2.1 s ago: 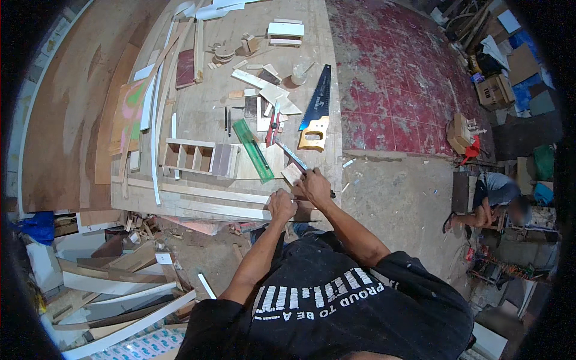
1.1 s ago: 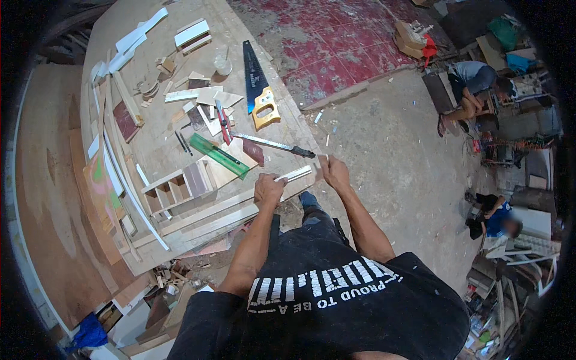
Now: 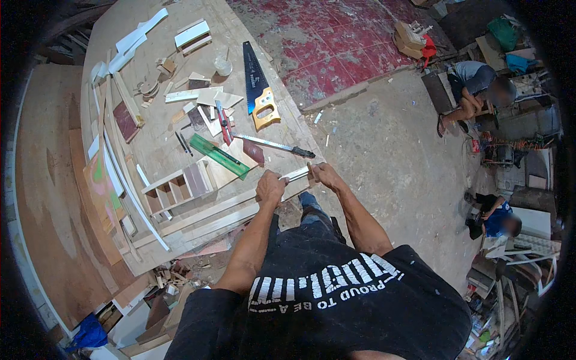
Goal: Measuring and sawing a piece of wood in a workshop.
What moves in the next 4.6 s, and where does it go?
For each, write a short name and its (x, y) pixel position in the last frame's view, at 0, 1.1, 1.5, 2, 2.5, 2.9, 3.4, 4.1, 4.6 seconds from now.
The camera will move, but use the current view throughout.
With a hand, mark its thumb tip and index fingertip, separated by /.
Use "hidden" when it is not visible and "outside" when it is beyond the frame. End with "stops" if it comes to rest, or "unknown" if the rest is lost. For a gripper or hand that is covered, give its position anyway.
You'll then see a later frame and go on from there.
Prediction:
left hand: (286, 181)/(278, 178) (284, 184)/(284, 180) (289, 183)/(287, 179) (292, 179)/(287, 180) (296, 175)/(296, 172) (296, 176)/(298, 172) (296, 176)/(296, 173) (294, 178)/(295, 174) (294, 180)/(294, 178)

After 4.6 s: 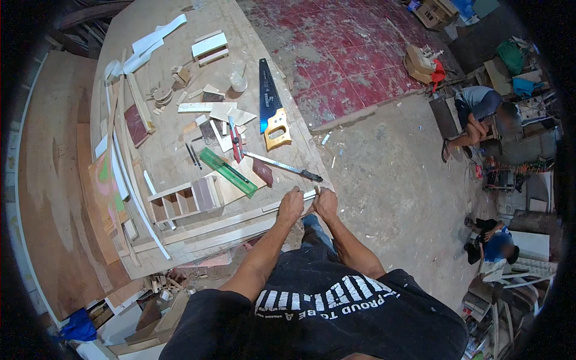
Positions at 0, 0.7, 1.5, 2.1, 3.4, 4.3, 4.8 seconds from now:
small sanding block: (318, 192) (317, 191) (318, 189) (328, 183) hidden (284, 157) (284, 157)
black pen: (238, 174) (238, 174) (238, 174) (238, 174) (232, 168) (250, 200) (250, 204)
left hand: (300, 200)/(300, 198) (298, 199)/(298, 197) (299, 206)/(302, 194) (297, 217)/(297, 199) (306, 216)/(303, 200) (300, 211)/(299, 196) (300, 210)/(299, 196)
right hand: (317, 196)/(319, 193) (311, 190)/(319, 192) (312, 190)/(321, 192) (325, 181)/(330, 184) (242, 168)/(246, 164) (254, 200)/(258, 196) (250, 202)/(257, 197)

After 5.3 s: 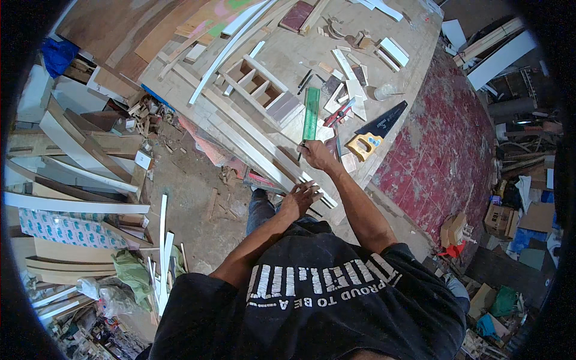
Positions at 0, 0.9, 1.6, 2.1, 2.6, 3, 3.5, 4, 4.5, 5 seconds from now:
bunch of short wood strips: (321, 193) (321, 193) (330, 170) (357, 131) (354, 137) stops
long pale wood strip: (248, 130) (248, 130) (248, 130) (251, 133) (250, 134) (260, 134) (266, 128) (274, 123) stops
green transparent ruler: (311, 115) (311, 115) (311, 115) (311, 115) (314, 116) (344, 141) (293, 182) (283, 179) stops
black pen: (301, 151) (339, 148) (332, 186) (331, 183) (330, 180) (328, 177) (283, 218) (265, 212) stops
left hand: (309, 202)/(321, 194) (304, 205)/(315, 197) (280, 177)/(284, 164) (271, 165)/(277, 153) (276, 163)/(282, 158) (284, 160)/(293, 154) (297, 157)/(310, 153) (305, 155)/(312, 153) stops
right hand: (298, 148)/(304, 152) (332, 149)/(336, 155) (328, 192)/(332, 190) (351, 153)/(355, 153) (297, 145)/(312, 147) (313, 171)/(329, 176) (276, 214)/(274, 213) (259, 206)/(262, 202) stops

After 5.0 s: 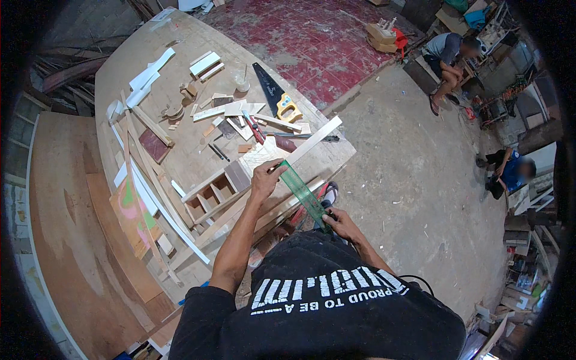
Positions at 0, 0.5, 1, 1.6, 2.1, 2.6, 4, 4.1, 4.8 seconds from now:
black pen: (330, 214) (330, 215) (331, 215) (330, 216) (333, 215) (333, 214) (339, 206) (349, 202) (305, 167)
right hand: (323, 217)/(321, 214) (323, 218)/(319, 210) (323, 218)/(320, 210) (324, 217)/(323, 216) (326, 217)/(323, 213) (326, 215)/(322, 211) (336, 207)/(333, 206) (346, 198)/(342, 197) (305, 168)/(302, 164)

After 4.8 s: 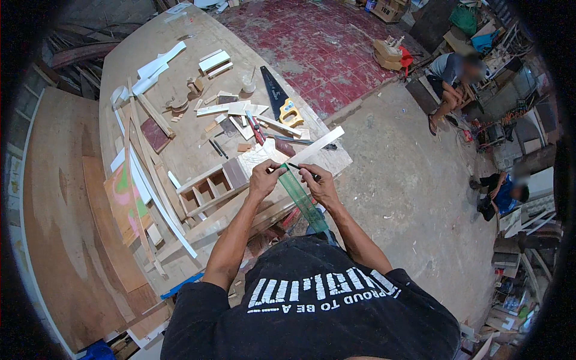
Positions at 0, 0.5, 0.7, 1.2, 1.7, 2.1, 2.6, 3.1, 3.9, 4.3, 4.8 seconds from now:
long pale wood strip: (248, 193) (249, 194) (249, 193) (249, 194) (249, 192) (249, 194) (250, 192) (249, 194) (219, 210) stops
green transparent ruler: (303, 199) (304, 199) (303, 199) (304, 199) (303, 198) (304, 199) (304, 198) (338, 191) (225, 145) (232, 148) (232, 148)
black pen: (302, 170) (302, 172) (307, 178) (301, 172) (306, 176) (305, 177) (321, 206) (356, 194) (223, 152) (218, 151) (218, 151)
left hand: (284, 170)/(280, 167) (285, 171)/(281, 168) (284, 171)/(280, 169) (285, 171)/(280, 168) (284, 169)/(279, 166) (285, 171)/(281, 169) (287, 174)/(282, 171) (289, 183)/(286, 173) (272, 255)/(267, 253) (253, 250)/(251, 249) (203, 247)/(191, 248)
right hand: (303, 171)/(300, 167) (301, 172)/(298, 168) (306, 179)/(303, 175) (299, 174)/(296, 168) (306, 179)/(302, 173) (305, 181)/(302, 175) (316, 208)/(315, 201) (346, 213)/(352, 197) (243, 151)/(240, 137) (246, 137)/(237, 128) (323, 190)/(319, 183)

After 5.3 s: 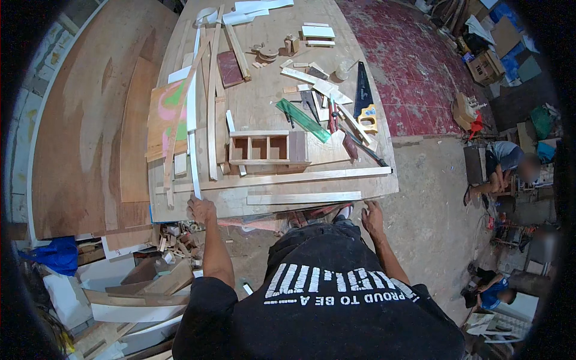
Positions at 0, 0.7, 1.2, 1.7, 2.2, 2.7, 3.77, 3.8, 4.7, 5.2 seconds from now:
long pale wood strip: (277, 178) (298, 179) (331, 178) (344, 177) (348, 175) (343, 170) (362, 160) (362, 158) (376, 158) (378, 163)
yellow-handled hand saw: (364, 99) (364, 99) (364, 99) (364, 99) (364, 99) (364, 99) (365, 98) (364, 96) (430, 132) (430, 172)
left hand: (205, 199)/(193, 196) (285, 231)/(274, 224) (308, 239)/(297, 233) (303, 237)/(289, 233) (294, 216)/(286, 209) (349, 184)/(348, 172) (370, 172)/(369, 168) (371, 172)/(369, 168) (384, 172)/(381, 162) (384, 170)/(383, 160)
right hand: (363, 209)/(365, 200) (351, 180)/(346, 172) (371, 181)/(367, 178) (378, 177)/(373, 172) (383, 175)/(383, 168) (395, 178)/(396, 171) (371, 131)/(374, 128) (368, 129)/(372, 126) (438, 146)/(436, 140) (427, 195)/(428, 188)

